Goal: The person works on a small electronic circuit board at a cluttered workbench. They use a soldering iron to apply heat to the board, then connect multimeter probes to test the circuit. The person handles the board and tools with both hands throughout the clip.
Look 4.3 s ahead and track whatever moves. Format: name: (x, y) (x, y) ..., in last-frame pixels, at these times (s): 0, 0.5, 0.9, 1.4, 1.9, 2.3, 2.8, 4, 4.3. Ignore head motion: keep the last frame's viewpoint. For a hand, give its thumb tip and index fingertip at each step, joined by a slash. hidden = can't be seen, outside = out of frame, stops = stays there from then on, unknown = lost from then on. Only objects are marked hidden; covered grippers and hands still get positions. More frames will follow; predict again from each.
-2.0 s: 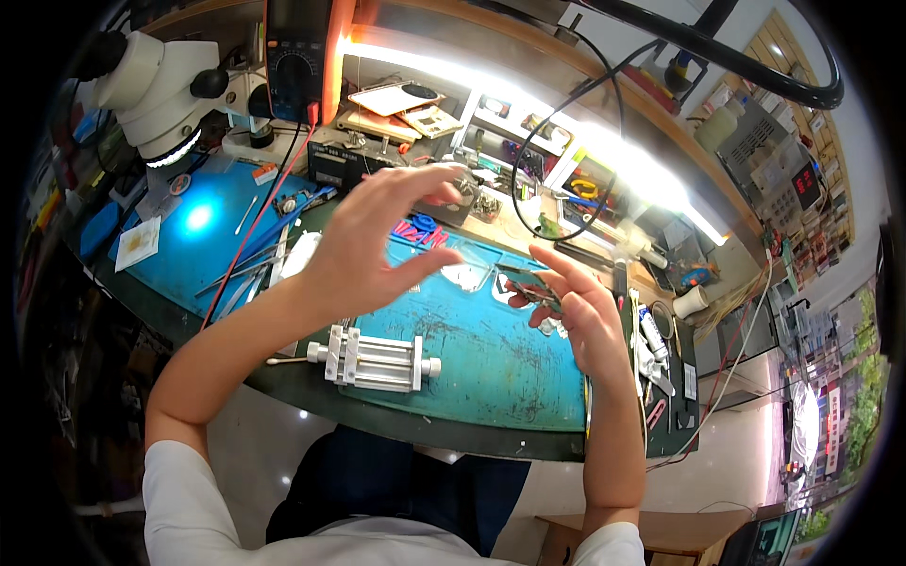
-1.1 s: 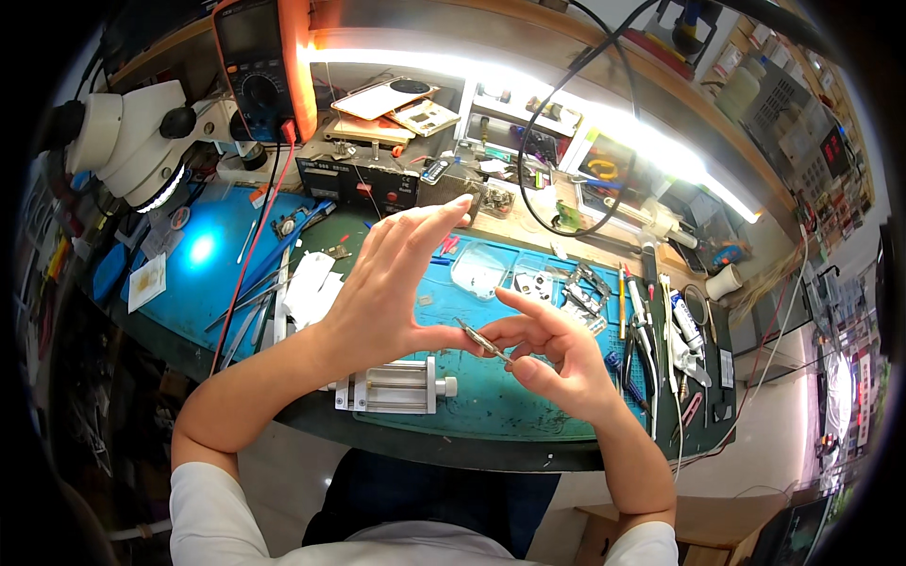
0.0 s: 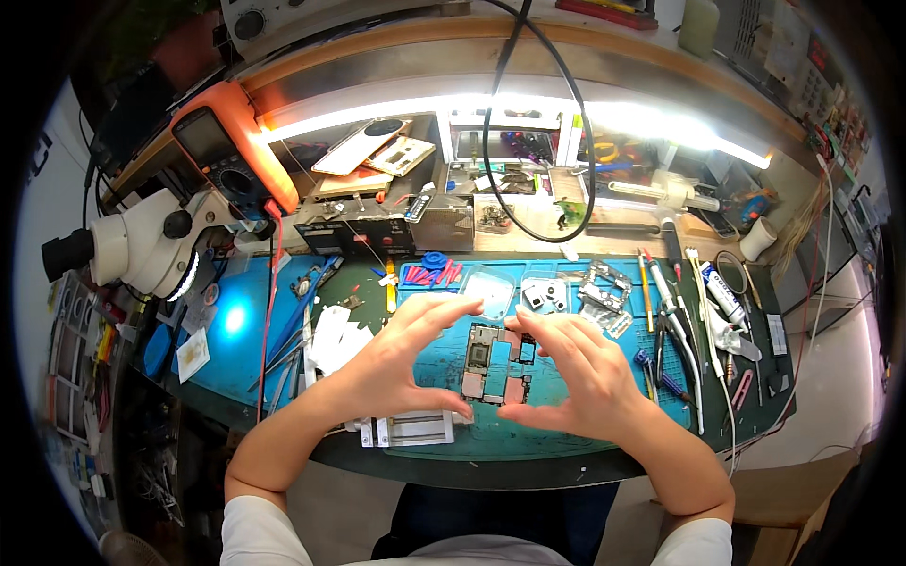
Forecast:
small phone circuit board: (498, 365) (493, 362) (494, 364) (493, 363) (489, 359) (489, 358) (492, 356) (493, 366) (484, 429)
left hand: (466, 419)/(482, 301) (466, 409)/(484, 316) (468, 408)/(483, 317) (466, 407)/(481, 318) (466, 404)/(477, 315) (465, 401)/(476, 312) (451, 381)/(475, 306) (467, 412)/(470, 286) (417, 361)/(405, 267)
right hand: (505, 404)/(519, 310) (501, 413)/(513, 310) (500, 410)/(514, 323) (498, 414)/(508, 323) (498, 412)/(501, 328) (499, 407)/(512, 322) (501, 404)/(515, 309) (503, 411)/(510, 327) (500, 448)/(493, 378)

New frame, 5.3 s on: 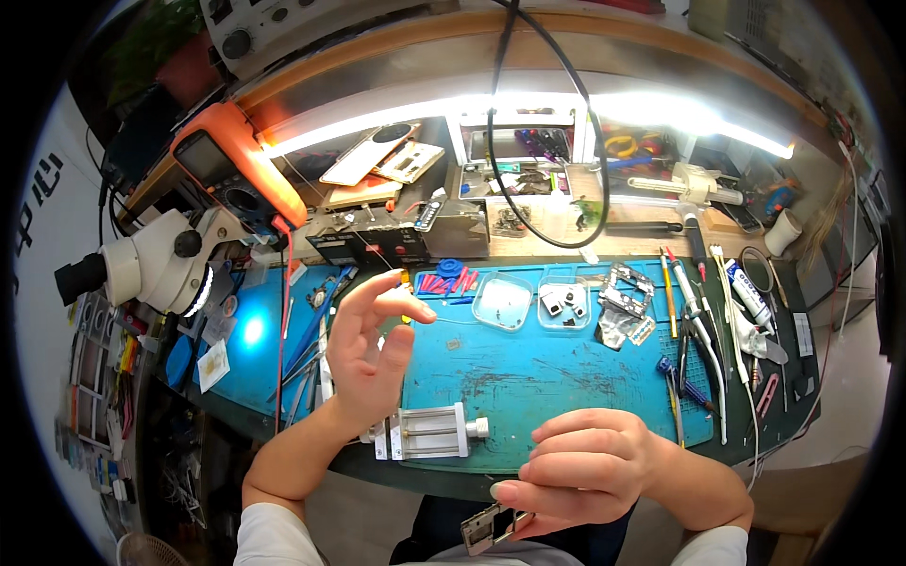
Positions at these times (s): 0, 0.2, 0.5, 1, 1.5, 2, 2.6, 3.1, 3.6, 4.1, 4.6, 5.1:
small phone circuit board: (493, 526) (497, 530) (494, 526) (489, 532) (492, 506) (514, 366) (515, 379) (633, 249) (528, 164) (481, 177) (477, 177) (473, 176)
left hand: (411, 335)/(394, 268) (418, 334)/(400, 269) (416, 329)/(397, 268) (416, 328)/(397, 267) (412, 316)/(400, 265) (485, 417)/(481, 287) (489, 426)/(489, 311) (413, 248)/(389, 229) (400, 241)/(372, 234) (391, 238)/(361, 237) (394, 239)/(365, 243) (390, 241)/(367, 244)
right hand: (517, 506)/(494, 486) (507, 530)/(499, 497) (510, 500)/(495, 484) (515, 503)/(494, 499) (516, 501)/(500, 470) (530, 407)/(542, 317) (544, 372)/(536, 348) (650, 244)/(649, 234) (538, 152)/(548, 140) (500, 175)/(507, 166) (492, 183)/(497, 169) (488, 180)/(493, 166)

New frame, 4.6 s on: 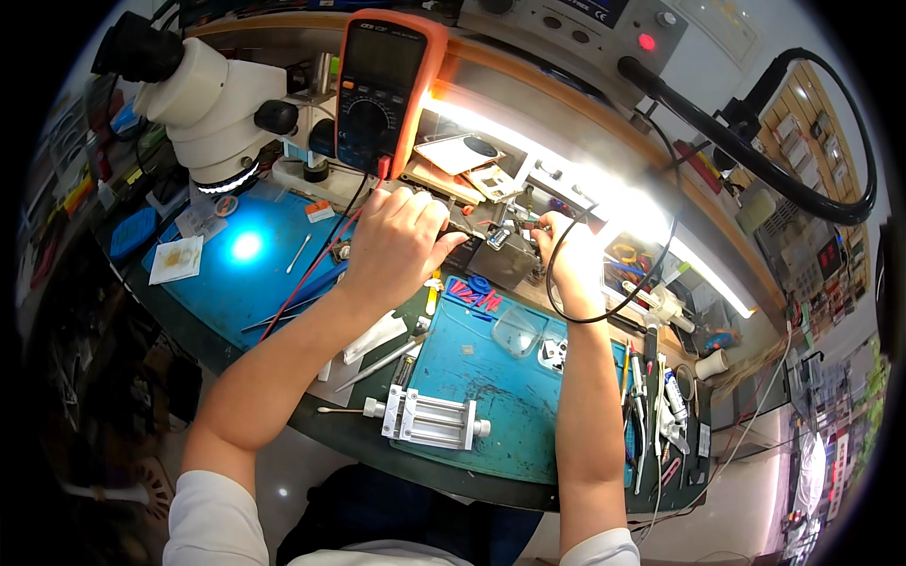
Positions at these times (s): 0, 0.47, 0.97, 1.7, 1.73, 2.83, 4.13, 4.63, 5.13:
left hand: (460, 239)/(436, 228) (454, 238)/(434, 229) (451, 237)/(439, 227) (445, 240)/(443, 228) (445, 240)/(443, 228) (446, 241)/(443, 230) stops

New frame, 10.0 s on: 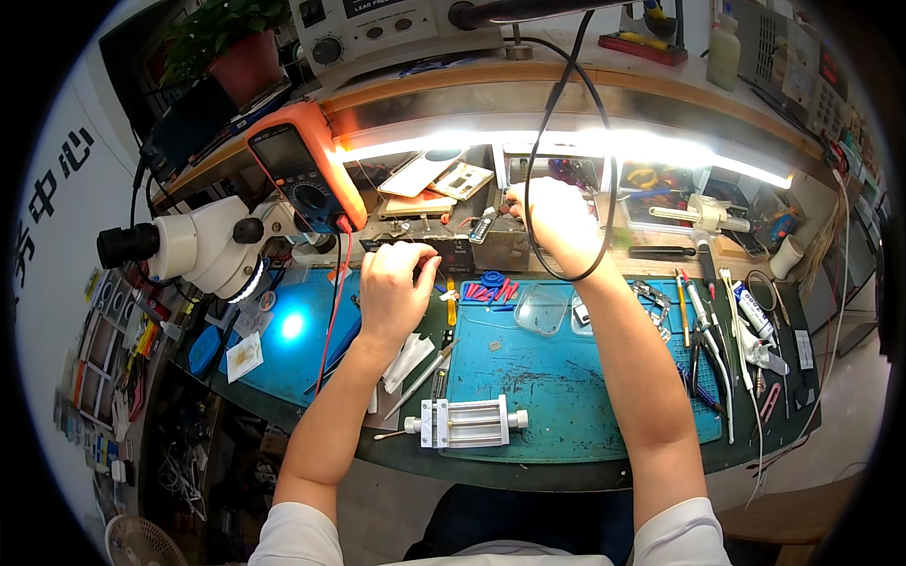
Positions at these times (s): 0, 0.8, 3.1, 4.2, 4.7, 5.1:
small phone circuit board: (503, 205) (502, 205) (503, 205) (543, 184) (521, 202) (513, 202)
right hand: (518, 206)/(513, 201) (518, 204)/(514, 201) (519, 206)/(514, 199) (553, 175)/(546, 173) (532, 201)/(533, 188) (523, 207)/(523, 194)

